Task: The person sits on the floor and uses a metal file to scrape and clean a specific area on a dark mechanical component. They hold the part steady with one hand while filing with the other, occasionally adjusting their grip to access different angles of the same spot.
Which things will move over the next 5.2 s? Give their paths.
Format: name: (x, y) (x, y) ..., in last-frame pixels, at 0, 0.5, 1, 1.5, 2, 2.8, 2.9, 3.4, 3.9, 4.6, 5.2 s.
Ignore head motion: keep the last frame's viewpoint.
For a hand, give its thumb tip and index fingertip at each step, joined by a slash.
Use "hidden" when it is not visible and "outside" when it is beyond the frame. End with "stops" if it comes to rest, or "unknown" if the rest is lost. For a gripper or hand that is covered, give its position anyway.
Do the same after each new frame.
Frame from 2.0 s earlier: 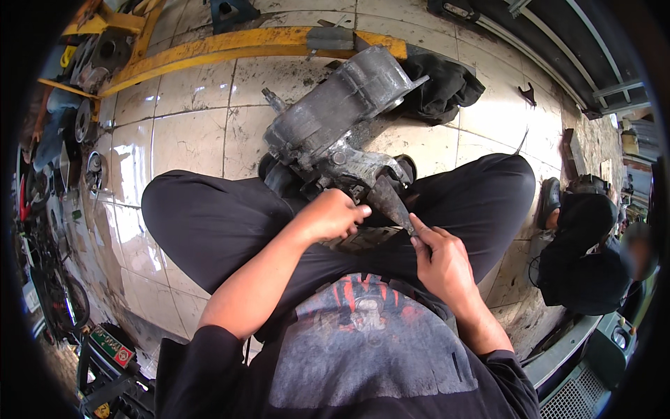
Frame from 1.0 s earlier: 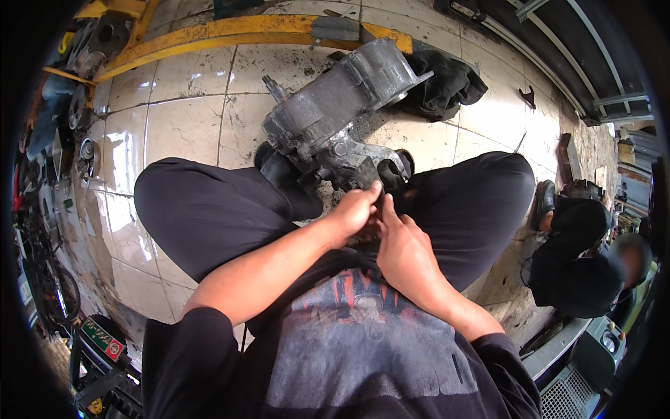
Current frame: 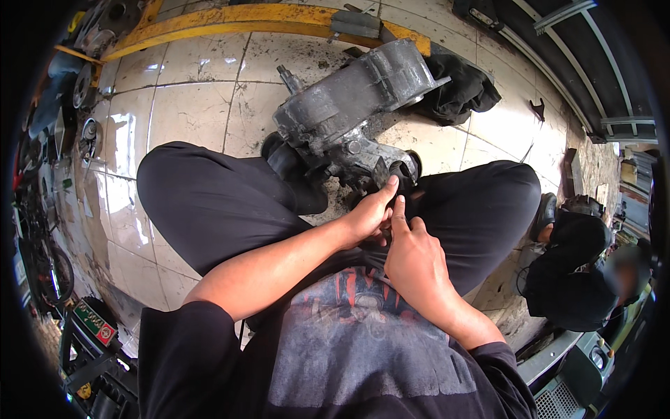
metal scraper with wide blade: (392, 202) (394, 214) (392, 210) (385, 208) (383, 208) (381, 208) (382, 206) (379, 210) (384, 208) (385, 201) (381, 206)
left hand: (394, 177)/(397, 217) (409, 196)/(402, 230) (403, 192)/(397, 221) (391, 189)/(384, 207) (387, 175)/(380, 192) (382, 193)/(384, 214) (379, 192)/(380, 213) (377, 194)/(377, 207) (383, 196)/(378, 201) (382, 180)/(384, 196) (377, 179)/(385, 202)
right hand: (397, 247)/(404, 201) (395, 262)/(406, 220) (390, 248)/(399, 206) (381, 243)/(393, 204) (373, 227)/(384, 192) (382, 243)/(389, 211) (377, 238)/(385, 203) (377, 235)/(382, 202) (377, 234)/(383, 205) (385, 237)/(384, 202) (400, 250)/(391, 209)

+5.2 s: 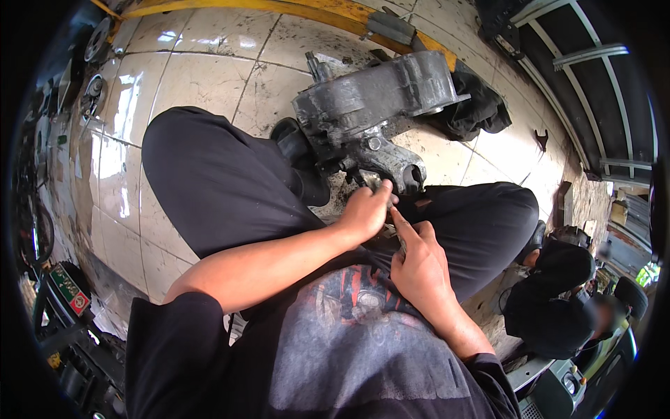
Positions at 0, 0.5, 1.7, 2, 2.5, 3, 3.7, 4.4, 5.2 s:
metal scraper with wide blade: (389, 206) (380, 201) (382, 200) (384, 188) (375, 193) (376, 202) (357, 196) (364, 197) (371, 203)
left hand: (388, 180)/(391, 203) (366, 173)/(370, 186) (364, 173)/(369, 191) (366, 157)/(370, 178) (358, 172)/(366, 186) (358, 174)/(368, 188) (347, 165)/(355, 176) (353, 173)/(360, 184) (355, 172)/(366, 182)
right hand: (404, 251)/(401, 211) (393, 231)/(389, 202) (390, 225)/(386, 201) (396, 215)/(393, 193) (388, 219)/(382, 199) (390, 233)/(386, 210) (354, 228)/(358, 216) (365, 220)/(369, 213) (371, 229)/(374, 228)

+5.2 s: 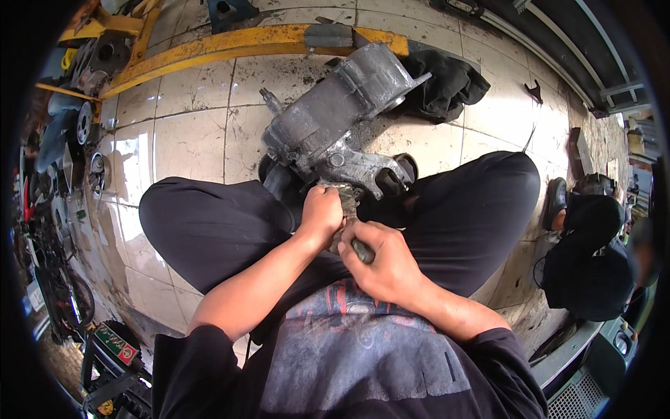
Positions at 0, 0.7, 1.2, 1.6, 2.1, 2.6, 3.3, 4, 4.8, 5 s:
metal scraper with wide blade: (351, 217) (353, 213) (358, 210) (356, 218) (353, 213) (355, 217) (392, 219) (390, 198) (370, 209) (382, 199)
left hand: (336, 189)/(348, 196) (338, 181)/(349, 188) (341, 182)/(350, 192) (338, 181)/(355, 189) (341, 183)/(351, 193) (343, 188)/(353, 195) (312, 167)/(298, 166) (312, 193)/(315, 190) stops
right hand: (345, 245)/(349, 243) (345, 242)/(349, 239) (350, 230)/(353, 230) (345, 253)/(351, 248) (342, 233)/(348, 232) (347, 239)/(350, 237) (400, 244)/(396, 209) (402, 218)/(395, 193) (387, 229)/(374, 208) (396, 212)/(387, 197)

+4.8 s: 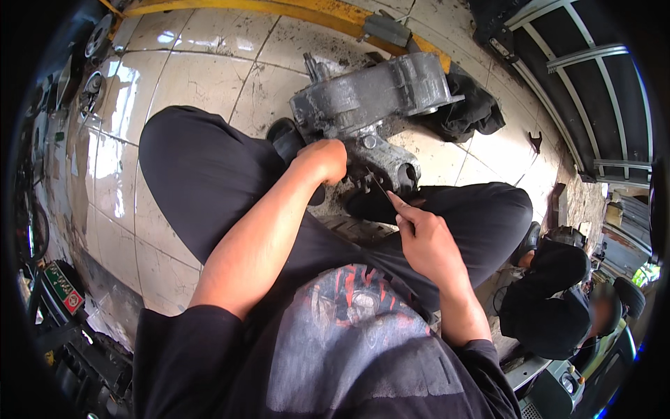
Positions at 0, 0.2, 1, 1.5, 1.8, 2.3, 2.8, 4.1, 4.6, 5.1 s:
metal scraper with wide blade: (390, 197) (400, 191) (398, 167) (385, 171) (391, 168) (406, 188) (409, 192) (406, 204) stops
left hand: (325, 173)/(325, 170) (323, 173)/(324, 171) (313, 172)/(318, 169) (307, 173)/(313, 170) (303, 175)/(308, 173) (309, 175)/(312, 173) (308, 172)/(311, 172) (322, 180)/(322, 182) (399, 248)/(393, 191) (397, 248)/(395, 194)
right hand: (403, 219)/(393, 198) (411, 206)/(404, 191) (410, 175)/(406, 165) (403, 182)/(399, 179) (401, 179)/(395, 171) (421, 201)/(414, 193) (422, 207)/(413, 196) (414, 220)/(409, 205) (412, 223)/(407, 204) (412, 226)/(407, 205)

